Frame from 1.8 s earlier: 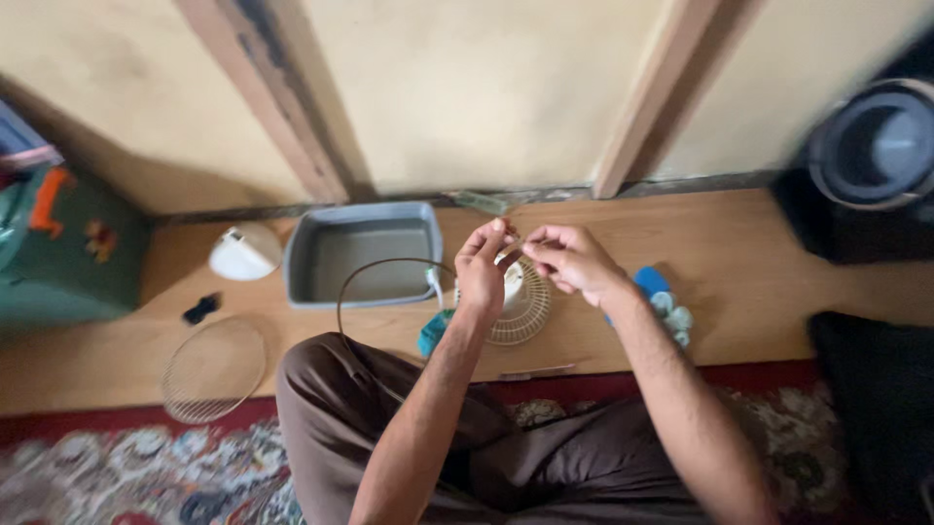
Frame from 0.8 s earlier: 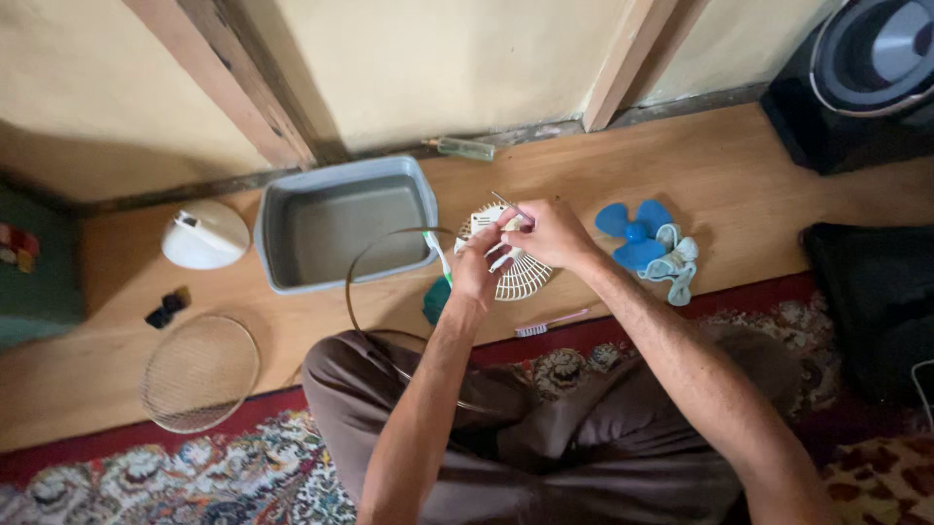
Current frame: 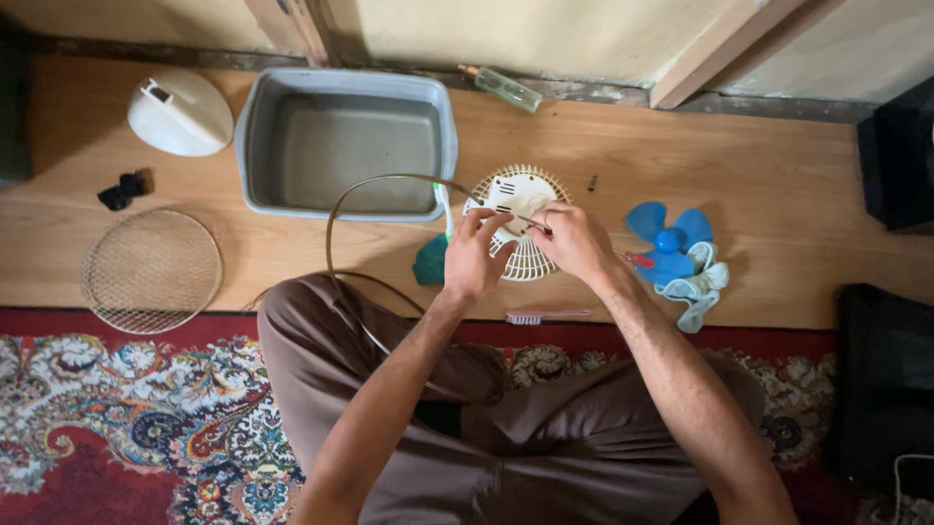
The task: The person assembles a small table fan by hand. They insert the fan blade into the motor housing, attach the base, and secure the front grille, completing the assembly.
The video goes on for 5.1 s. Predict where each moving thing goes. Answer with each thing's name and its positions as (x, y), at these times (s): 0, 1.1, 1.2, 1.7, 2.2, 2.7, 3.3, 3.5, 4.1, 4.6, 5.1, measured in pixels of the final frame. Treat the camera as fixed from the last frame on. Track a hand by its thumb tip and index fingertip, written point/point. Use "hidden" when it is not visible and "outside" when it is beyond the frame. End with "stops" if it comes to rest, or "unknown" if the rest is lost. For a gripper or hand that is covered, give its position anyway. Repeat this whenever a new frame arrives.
long screwdriver with red handle: (572, 238) (615, 236) (628, 226) (608, 211) (594, 209) (574, 206) (569, 206) (567, 209) (556, 213) (547, 218) (550, 217)
left hand: (513, 246)/(509, 217) (525, 234)/(525, 224) (520, 236)/(520, 227) (524, 233)/(526, 227) (518, 238)/(523, 232) (511, 238)/(523, 231) (515, 236)/(525, 228) (515, 237)/(526, 230) (524, 238)/(533, 226) (557, 200)/(551, 180) (558, 214)/(562, 195)
right hand: (530, 231)/(530, 223) (555, 238)/(549, 234) (576, 231)/(570, 233) (633, 210)/(619, 212) (608, 212)/(599, 205) (576, 212)/(576, 201) (577, 210)/(567, 201) (577, 209)/(566, 203) (556, 207)/(559, 195) (548, 200)/(562, 162) (539, 208)/(564, 185)

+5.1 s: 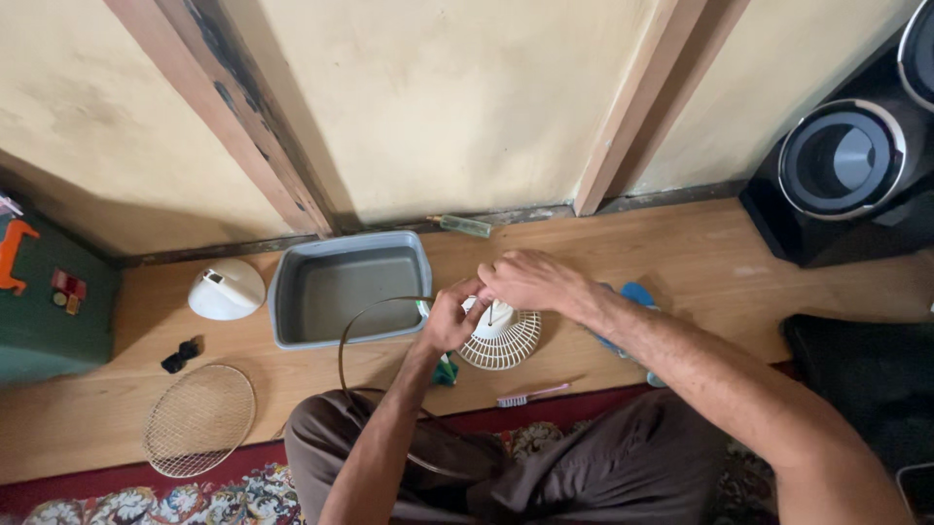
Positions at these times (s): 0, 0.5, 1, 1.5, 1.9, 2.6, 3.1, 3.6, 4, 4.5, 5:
left hand: (495, 300)/(496, 287) (495, 298)/(489, 289) (496, 318)/(493, 301) (497, 303)/(495, 292) (500, 313)/(502, 299) (499, 311)/(503, 304) (512, 311)/(509, 294) (508, 314)/(503, 302) (502, 305)/(504, 298) (497, 308)/(501, 300) (493, 343)/(498, 324)
right hand: (483, 299)/(499, 281) (484, 302)/(489, 280) (471, 293)/(500, 292) (502, 302)/(503, 283) (502, 306)/(509, 294) (499, 308)/(503, 293) (516, 307)/(521, 301) (510, 305)/(510, 293) (517, 303)/(520, 295) (504, 304)/(504, 293) (516, 310)/(515, 308)

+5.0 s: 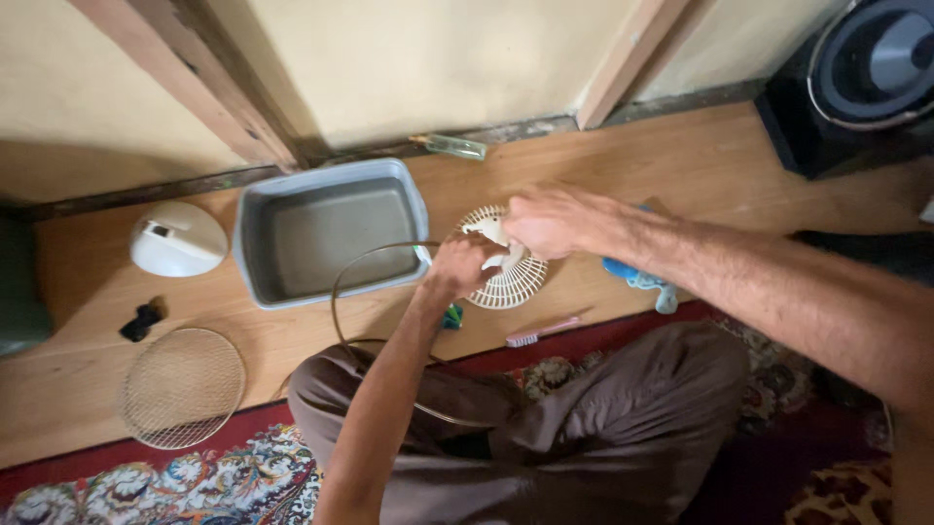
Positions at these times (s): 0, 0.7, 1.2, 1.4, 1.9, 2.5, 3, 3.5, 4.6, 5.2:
left hand: (501, 271)/(506, 250) (502, 253)/(503, 247) (502, 248)/(506, 242) (501, 247)/(509, 238) (508, 251)/(510, 247) (502, 250)/(505, 245) stops
right hand: (533, 237)/(532, 234) (516, 240)/(513, 231) (522, 228)/(524, 227) (518, 226)/(515, 219) (531, 231)/(539, 227) (519, 232)/(518, 229) (520, 247)/(525, 239) (510, 232)/(507, 225) (516, 231)/(512, 224) (518, 241)/(525, 238)

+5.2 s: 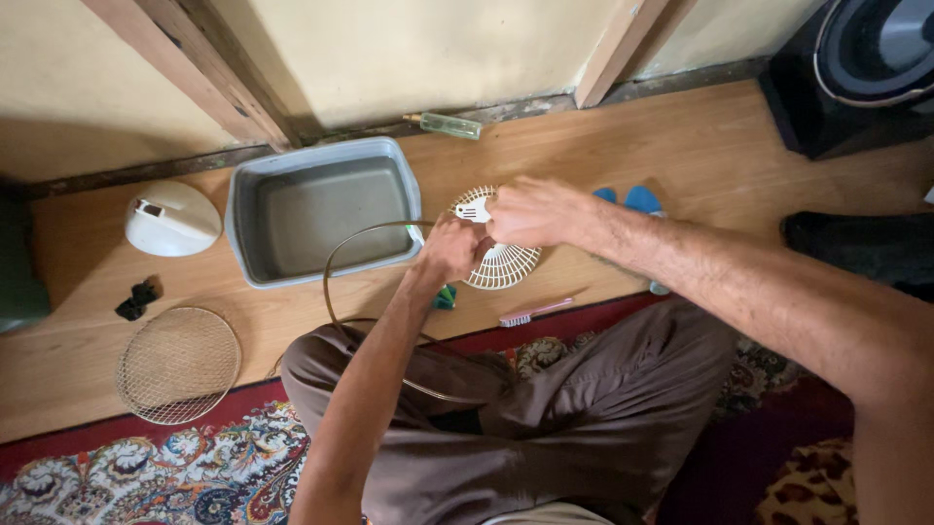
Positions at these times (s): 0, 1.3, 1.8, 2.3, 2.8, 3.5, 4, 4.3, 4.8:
white fan motor housing with rear grille: (493, 241) (496, 244) (497, 239) (502, 234) (509, 235) (525, 187) (466, 183) (443, 217) (466, 210)
long screwdriver with red handle: hidden (578, 167) (558, 199) (543, 215) (549, 226) hidden hidden hidden hidden
left hand: (491, 239)/(484, 239) (485, 263)/(483, 223) (502, 270)/(500, 203) (505, 265)/(512, 195) (510, 268)/(517, 201) (500, 202)/(446, 156) (392, 199)/(435, 175) (385, 207)/(423, 179) (403, 220)/(449, 189)
right hand: (510, 229)/(517, 225) (592, 166)/(596, 164) (569, 203)/(572, 204) (550, 223)/(554, 219) (553, 227)/(551, 217) (589, 185)/(557, 174) (500, 209)/(501, 170) (522, 202)/(526, 181) (561, 163)/(562, 123)

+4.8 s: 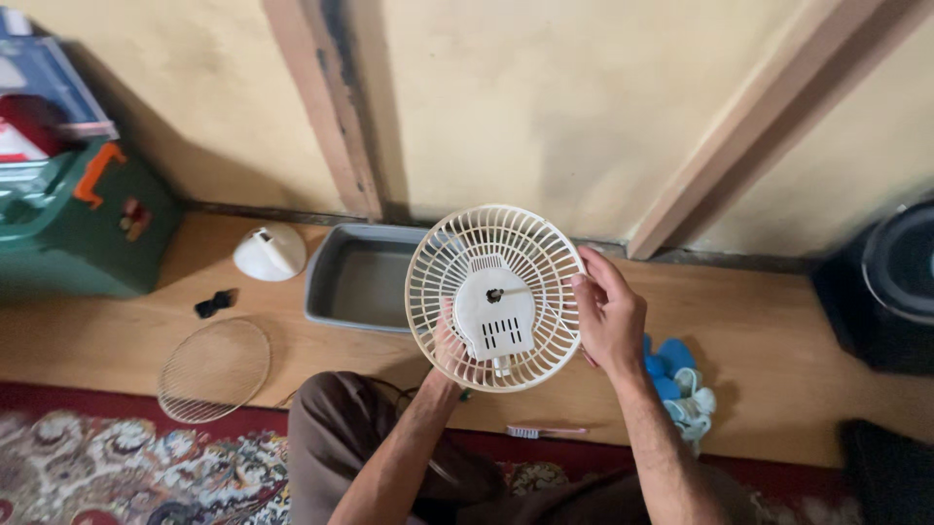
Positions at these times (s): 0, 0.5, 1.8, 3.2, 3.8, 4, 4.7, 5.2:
white fan motor housing with rear grille: (495, 298) (549, 305) (594, 311) (568, 291) (566, 294) (562, 297) (545, 315) (545, 322)
blue three-blade fan propeller: (664, 366) (664, 366) (667, 348) (630, 278) (624, 287) (616, 294) (588, 307) (592, 322)
left hand: (445, 295)/(488, 282) (503, 308)/(536, 310) (561, 303)/(581, 312) (532, 283)/(550, 279) (530, 283)/(530, 266) (525, 285)/(523, 265) (514, 302)/(511, 273) (517, 314)/(498, 271)
right hand: (576, 278)/(582, 249) (645, 302)/(642, 296) (665, 355)/(670, 338) (631, 301)/(631, 268) (625, 305)/(627, 267) (615, 311)/(615, 274) (591, 329)/(593, 292) (585, 342)/(588, 315)

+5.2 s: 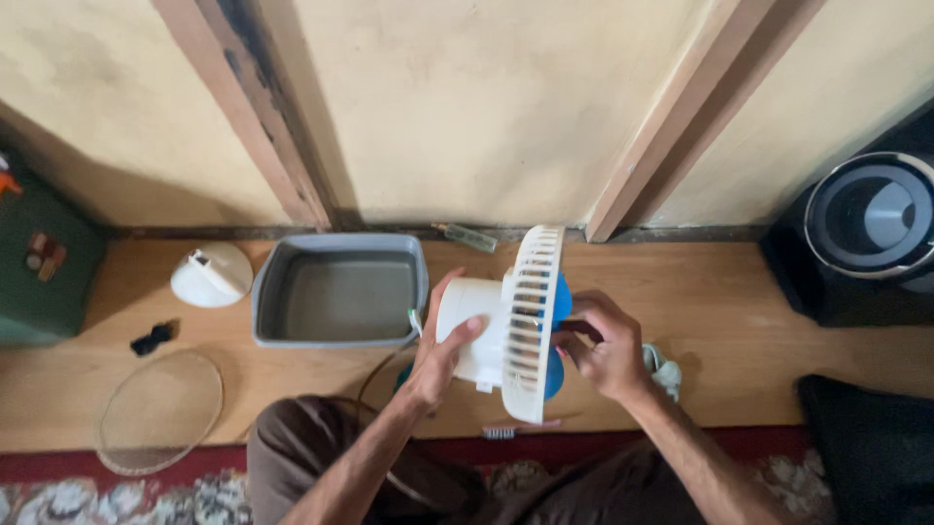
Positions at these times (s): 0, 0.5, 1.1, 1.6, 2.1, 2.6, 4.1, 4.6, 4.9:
white fan motor housing with rear grille: (509, 327) (508, 332) (513, 340) (500, 333) (493, 333) (494, 332) (464, 289) (453, 273) (458, 265)
blue three-blade fan propeller: (556, 324) (542, 322) (547, 327) (538, 344) (524, 341) (522, 332) (472, 287) (458, 269) (472, 256)
left hand: (478, 324)/(457, 275) (474, 332)/(453, 276) (479, 345)/(449, 277) (466, 327)/(458, 278) (459, 319)/(459, 280) (454, 315)/(459, 280) (407, 299)/(442, 291) (397, 287)/(436, 273) (400, 286)/(440, 273)
right hand: (551, 342)/(552, 315) (543, 343)/(545, 327) (535, 346)/(539, 323) (536, 344)/(543, 321) (525, 342)/(525, 319) (517, 346)/(525, 319) (487, 273)/(491, 252) (479, 296)/(488, 249) (523, 264)/(520, 246)

